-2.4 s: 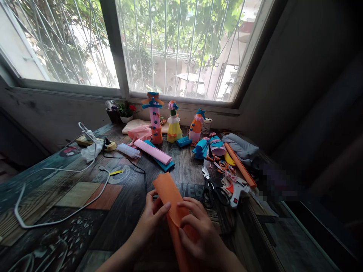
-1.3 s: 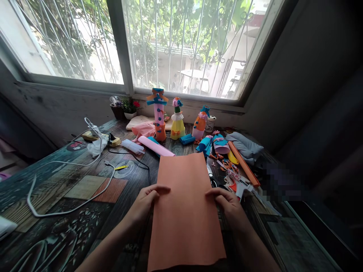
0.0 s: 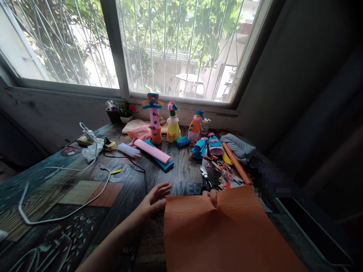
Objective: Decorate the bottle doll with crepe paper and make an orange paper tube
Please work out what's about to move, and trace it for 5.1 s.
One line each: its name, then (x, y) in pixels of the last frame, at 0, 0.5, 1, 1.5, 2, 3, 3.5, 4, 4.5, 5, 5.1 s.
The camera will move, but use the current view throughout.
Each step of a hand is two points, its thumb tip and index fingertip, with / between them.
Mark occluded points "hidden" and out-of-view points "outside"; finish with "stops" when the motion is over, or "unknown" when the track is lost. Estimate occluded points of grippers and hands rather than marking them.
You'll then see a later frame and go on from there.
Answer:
orange crepe paper sheet: (187, 188) (190, 197) (191, 201) (183, 199) (179, 201) (183, 184) (184, 186) (186, 186) (182, 177) (188, 210) (187, 218)
left hand: (164, 196)/(168, 185) (160, 186)/(158, 184) (163, 199)/(164, 179) (163, 224)/(174, 198) (161, 216)/(173, 208) (163, 195)/(167, 194) (168, 207)/(168, 207) (165, 199)/(169, 193) (166, 194)/(163, 206) (168, 213)/(165, 221) (167, 218)/(165, 225)

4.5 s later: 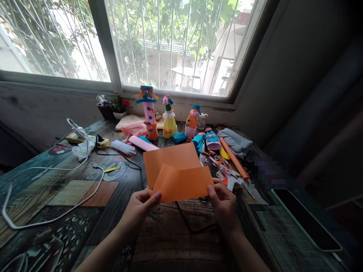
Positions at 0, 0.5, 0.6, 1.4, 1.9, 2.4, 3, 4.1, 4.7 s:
orange crepe paper sheet: (178, 174) (185, 208) (184, 216) (179, 210) (192, 203) (196, 187) (190, 187) (185, 191) (186, 192)
left hand: (162, 193)/(159, 204) (164, 212)/(162, 220) (163, 217)/(162, 224) (157, 200)/(163, 200) (184, 188)/(177, 192) (183, 180)/(195, 183) (175, 184)/(196, 186) (183, 179)/(192, 185) (180, 178)/(189, 184)
right hand: (209, 186)/(207, 195) (212, 183)/(210, 169) (204, 188)/(208, 170) (200, 196)/(194, 190) (207, 182)/(205, 180) (207, 166)/(204, 163) (196, 173)/(198, 175) (200, 176)/(193, 159) (199, 176)/(190, 160)

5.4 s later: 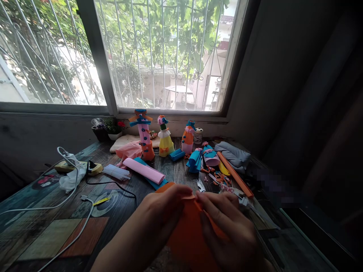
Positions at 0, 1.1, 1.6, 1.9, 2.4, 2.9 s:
orange crepe paper sheet: (187, 233) (192, 189) (197, 185) (196, 176) (192, 189) (174, 199)
left hand: (181, 207)/(193, 198) (150, 185)/(156, 182) (145, 182)/(158, 182) (166, 183)/(163, 180) (163, 185)/(163, 177) (139, 162)/(136, 167)
right hand: (210, 213)/(197, 196) (231, 181)/(239, 157) (238, 188)/(229, 179) (240, 180)/(224, 181) (236, 180)/(230, 175) (216, 201)/(223, 192)

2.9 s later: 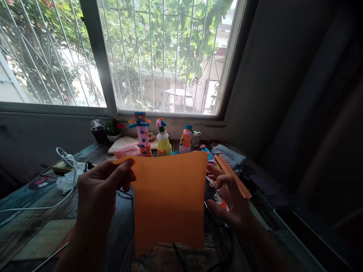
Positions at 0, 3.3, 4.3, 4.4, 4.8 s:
orange crepe paper sheet: (169, 198) (184, 178) (200, 150) (201, 150) (203, 149)
right hand: (209, 200)/(215, 192) (217, 187)/(209, 186) (227, 175)/(223, 184) stops

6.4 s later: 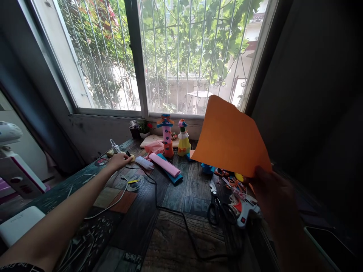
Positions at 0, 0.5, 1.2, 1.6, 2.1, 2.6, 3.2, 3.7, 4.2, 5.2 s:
orange crepe paper sheet: (231, 141) (201, 160) (191, 195) (191, 201) (172, 215) stops
left hand: (138, 150)/(138, 149) (168, 154)/(181, 152) (178, 167)/(184, 162) (179, 169)/(187, 166) (175, 178)/(180, 176) (176, 174)/(179, 171) (178, 177)/(181, 172) (181, 182)/(183, 177) (181, 185)/(184, 179) (179, 185)/(182, 178)
right hand: (254, 168)/(255, 174) (229, 179)/(225, 180) (212, 197)/(209, 176) (218, 184)/(214, 174) (340, 267)/outside (341, 269)/outside (325, 259)/(361, 255) outside outside outside

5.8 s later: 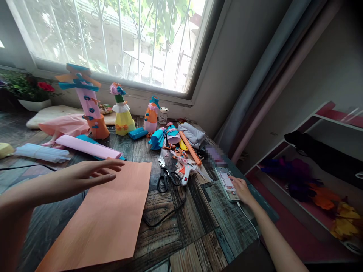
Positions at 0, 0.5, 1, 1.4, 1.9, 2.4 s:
orange crepe paper sheet: (107, 215) (107, 215) (107, 215) (107, 215) (138, 208) (128, 214)
left hand: (114, 175)/(121, 166) (103, 176)/(115, 166) unknown
right hand: (231, 182)/(230, 178) (232, 180)/(233, 178) (235, 181)/(235, 180) (236, 178)/(235, 177) (172, 202)/(167, 203) (223, 183)/(230, 175)

